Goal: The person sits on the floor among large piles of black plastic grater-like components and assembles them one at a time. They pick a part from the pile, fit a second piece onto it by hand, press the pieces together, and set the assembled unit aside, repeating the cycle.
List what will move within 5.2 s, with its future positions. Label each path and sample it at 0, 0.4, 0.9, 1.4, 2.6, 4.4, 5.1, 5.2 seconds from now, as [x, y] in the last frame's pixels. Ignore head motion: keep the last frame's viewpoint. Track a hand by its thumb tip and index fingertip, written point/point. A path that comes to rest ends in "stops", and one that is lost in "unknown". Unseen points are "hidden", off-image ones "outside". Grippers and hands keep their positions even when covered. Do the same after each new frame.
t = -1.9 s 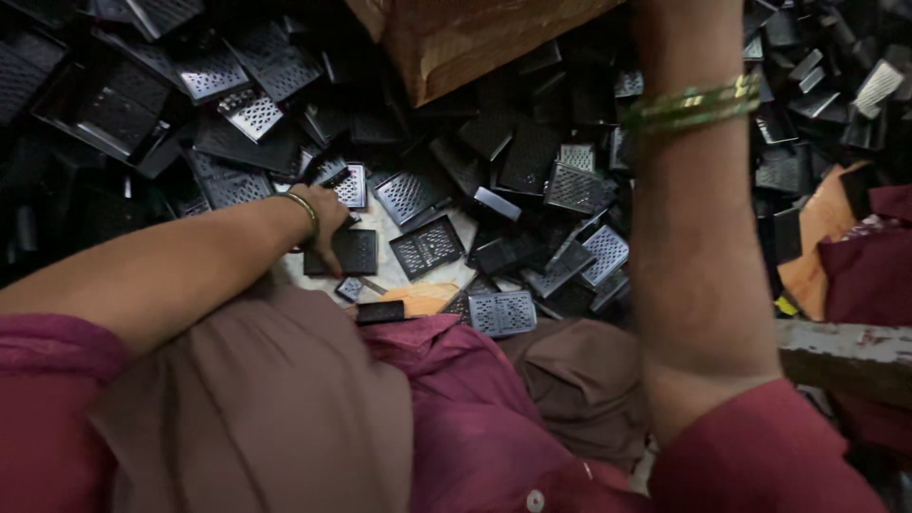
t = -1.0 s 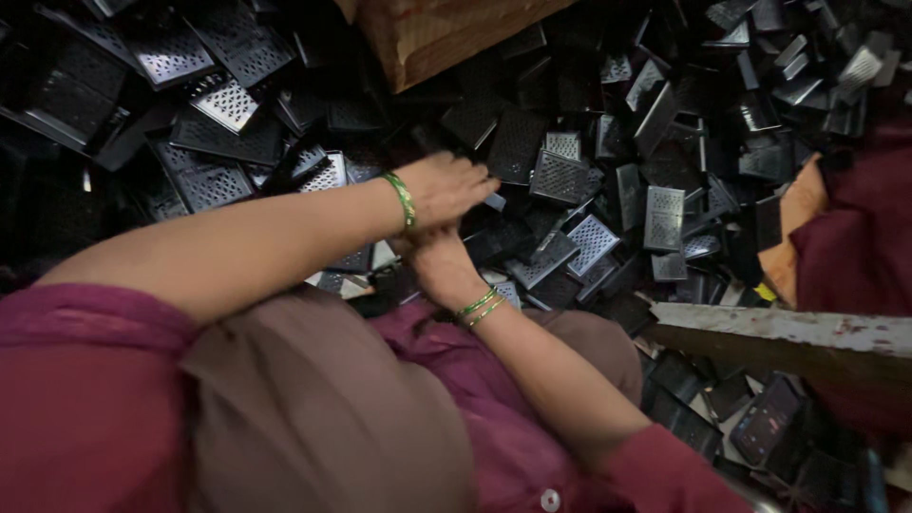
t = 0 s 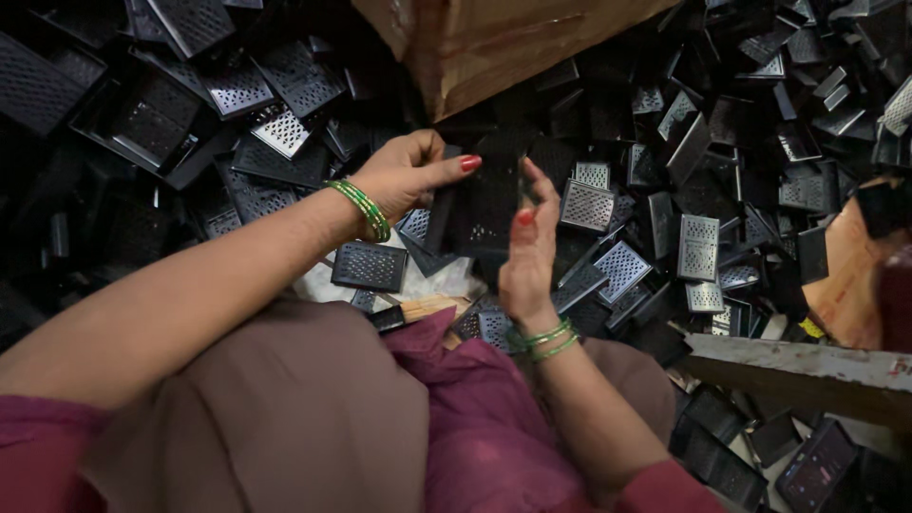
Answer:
black perforated plastic tray: [453, 200] [429, 180] [392, 171] [409, 185] [430, 188] [658, 29] hidden hidden
black perforated plastic tray: [496, 200] [473, 197] [461, 291] [461, 291] [461, 291] [461, 291] [515, 260] hidden
black perforated plastic cover: [432, 248] [432, 248] [423, 243] [449, 166] [445, 188] [665, 30] hidden hidden
left hand: [467, 163]/[437, 169] [451, 152]/[413, 128] [410, 124]/[385, 120] [411, 146]/[412, 129] [443, 227]/[444, 136] [376, 258]/[374, 221] [378, 249]/[375, 209] [378, 250]/[373, 213]
right hand: [523, 211]/[527, 161] [473, 235]/[485, 173] [428, 230]/[400, 194] [476, 171]/[474, 140] [443, 241]/[458, 158] [536, 62]/[575, 54] [454, 281]/[466, 225] [478, 264]/[476, 217]

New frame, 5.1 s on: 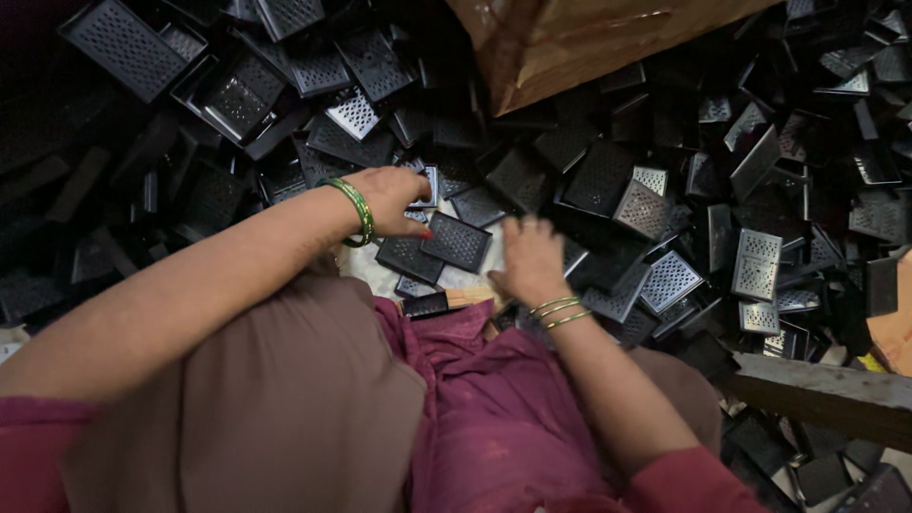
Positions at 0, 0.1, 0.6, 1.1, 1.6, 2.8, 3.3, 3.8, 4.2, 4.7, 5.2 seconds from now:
black perforated plastic cover: [456, 242] [456, 242] [456, 242] [449, 214] [489, 175] [505, 198] [521, 182] [517, 175] [517, 137] [491, 146] [521, 188]
black perforated plastic tray: hidden hidden [512, 236] [469, 212] [508, 184] [524, 199] [530, 184] [515, 173] [515, 135] [492, 144] [515, 194]
left hand: [424, 239]/[423, 200] [424, 240]/[421, 203] [425, 238]/[421, 199] [436, 224]/[430, 176] [479, 212]/[486, 149] [494, 245]/[511, 165] [509, 226]/[511, 150] [486, 145]/[483, 114] [491, 168]/[482, 141] [486, 179]/[472, 110] [500, 206]/[502, 175]
right hand: [494, 278]/[511, 223] [519, 263]/[522, 216] [501, 260]/[513, 201] [436, 234]/[465, 167] [472, 235]/[515, 140] [475, 264]/[533, 160] [466, 239]/[535, 145] [527, 199]/[509, 170] [527, 190]/[504, 176] [516, 208]/[517, 174] [525, 222]/[540, 178]

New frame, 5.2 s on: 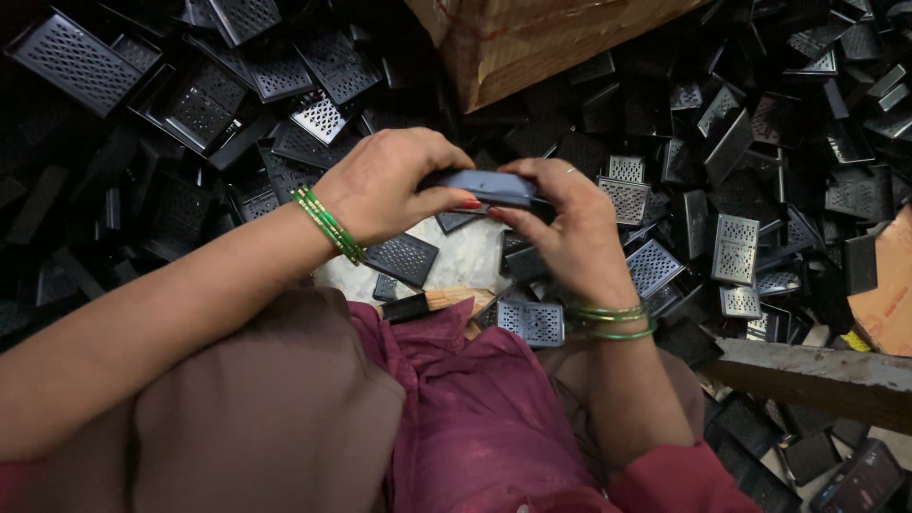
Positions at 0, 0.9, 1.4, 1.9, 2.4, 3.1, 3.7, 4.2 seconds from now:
black perforated plastic cover: [482, 187] [479, 191] [467, 223] [467, 183] [475, 177] [489, 172] [512, 103] hidden
black perforated plastic tray: [484, 191] [482, 195] [471, 227] [471, 186] [480, 180] [491, 176] [516, 108] hidden
left hand: [469, 204]/[471, 173] [464, 195]/[469, 171] [485, 182]/[493, 224] [476, 162]/[478, 139] [481, 167]/[482, 114] [472, 163]/[469, 141] [455, 114]/[444, 90] [410, 243]/[395, 206]
right hand: [495, 218]/[509, 174] [515, 185]/[509, 161] [530, 180]/[497, 163] [480, 191]/[503, 138] [481, 191]/[510, 131] [498, 182]/[528, 126] [567, 152]/[590, 111] outside

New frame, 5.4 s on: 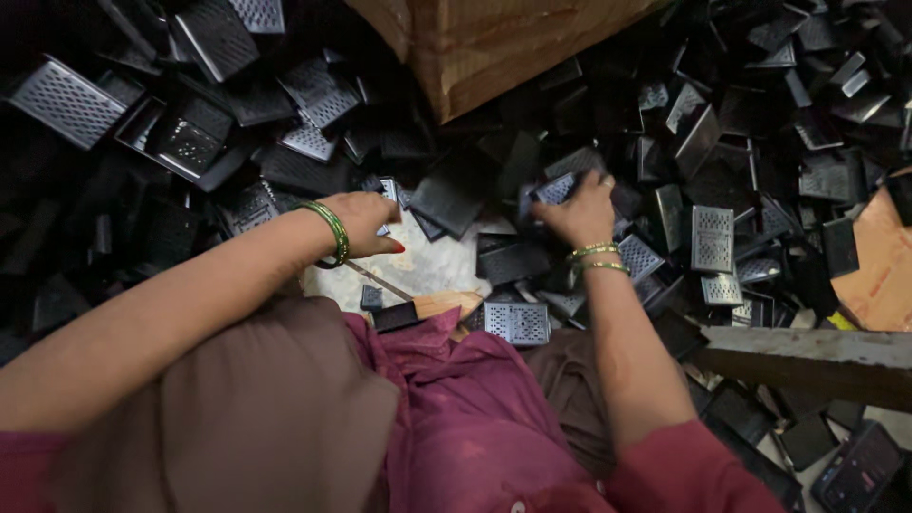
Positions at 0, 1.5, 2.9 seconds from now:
shiny perforated plastic cover: [556, 191] [527, 310] [504, 227]
black perforated plastic tray: hidden [473, 164] [475, 225]
left hand: [400, 251]/[393, 221] [463, 164]/[473, 120] [481, 283]/[491, 196]
right hand: [529, 196]/[593, 158] [574, 370]/[488, 259] [504, 272]/[499, 185]

